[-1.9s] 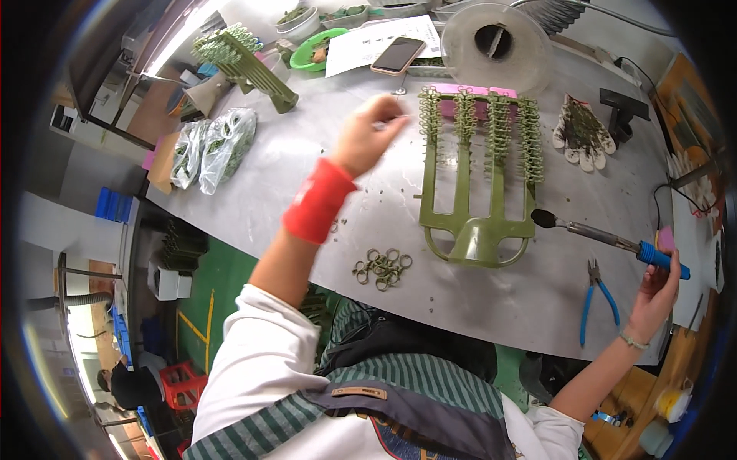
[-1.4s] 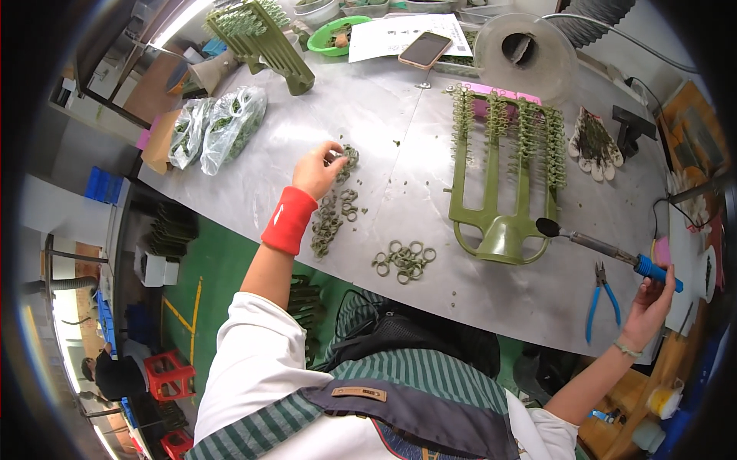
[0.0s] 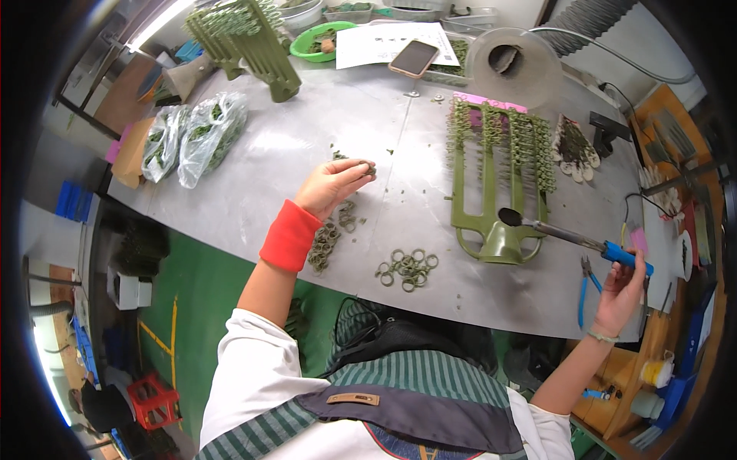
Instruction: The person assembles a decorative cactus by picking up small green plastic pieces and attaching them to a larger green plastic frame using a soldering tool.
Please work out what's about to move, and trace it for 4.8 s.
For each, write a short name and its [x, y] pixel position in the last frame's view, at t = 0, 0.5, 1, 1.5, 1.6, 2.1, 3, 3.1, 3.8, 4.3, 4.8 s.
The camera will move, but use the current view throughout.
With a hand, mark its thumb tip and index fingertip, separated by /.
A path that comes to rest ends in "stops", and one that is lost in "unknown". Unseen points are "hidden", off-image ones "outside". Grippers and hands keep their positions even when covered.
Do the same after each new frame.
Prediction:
soldering iron with blue handle: [580, 240] [547, 217] [533, 204] [530, 199] [538, 205] [535, 216] [543, 219] [544, 222] [544, 226] [541, 225] [545, 212]
small green plastic ring piece: [370, 169] [451, 150] [462, 145] [460, 146] [462, 148] hidden hidden hidden hidden hidden hidden
small green plastic ring piece: hidden hidden hidden hidden hidden hidden [320, 154] [318, 153] [288, 169] [282, 165] [438, 159]
left hand: [364, 171]/[373, 166] [446, 155]/[453, 144] [456, 149]/[464, 139] [455, 149]/[462, 140] [456, 149]/[464, 139] [309, 166]/[309, 152] [318, 156]/[316, 155] [314, 154]/[312, 154] [287, 169]/[285, 164] [284, 169]/[283, 162] [433, 164]/[441, 153]
right hand: [643, 254]/[632, 250] [607, 242]/[593, 237] [587, 227]/[571, 221] [582, 221]/[567, 215] [592, 228]/[577, 222] [601, 240]/[587, 233] [614, 241]/[598, 234] [613, 244]/[598, 237] [612, 247]/[598, 240] [611, 246]/[597, 239] [609, 232]/[595, 227]

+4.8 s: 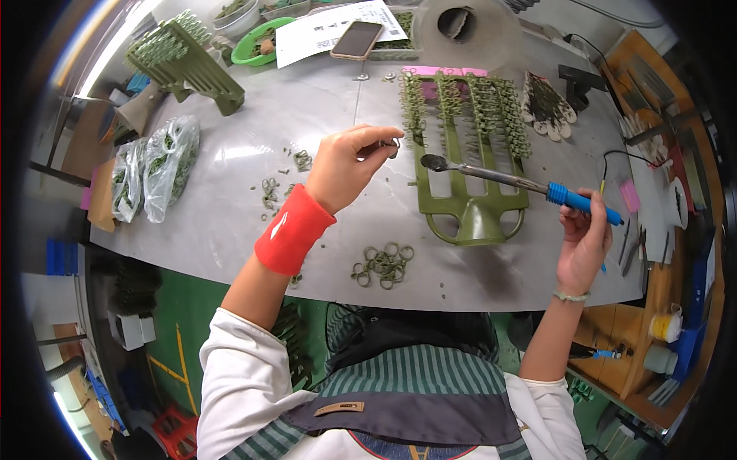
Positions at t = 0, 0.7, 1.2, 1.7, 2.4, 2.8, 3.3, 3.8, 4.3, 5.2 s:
soldering iron with blue handle: [524, 183] [515, 175] [518, 176] [512, 193] [523, 189] [517, 182] [525, 190] [514, 201] [529, 198] [536, 190]
small green plastic ring piece: [395, 144] [421, 134] [416, 137] hidden hidden hidden hidden hidden hidden hidden
small green plastic ring piece: hidden hidden hidden [271, 184] [407, 147] [423, 145] [423, 146] hidden hidden hidden
small green plastic ring piece: hidden hidden hidden hidden hidden hidden hidden [270, 198] [374, 168] [424, 141]
left hand: [390, 150]/[397, 137] [413, 139]/[423, 127] [413, 140]/[417, 129] [269, 184]/[261, 177] [402, 157]/[405, 140] [415, 152]/[423, 136] [420, 154]/[425, 136] [267, 203]/[274, 191] [372, 178]/[376, 164] [418, 149]/[427, 134]
right hand: [599, 197]/[582, 193] [580, 187]/[564, 183] [585, 187]/[570, 182] [591, 197]/[575, 194] [594, 198]/[578, 195] [580, 190]/[565, 188] [597, 199]/[582, 195] [595, 200]/[577, 198] [603, 203]/[587, 202] [602, 203]/[586, 201]

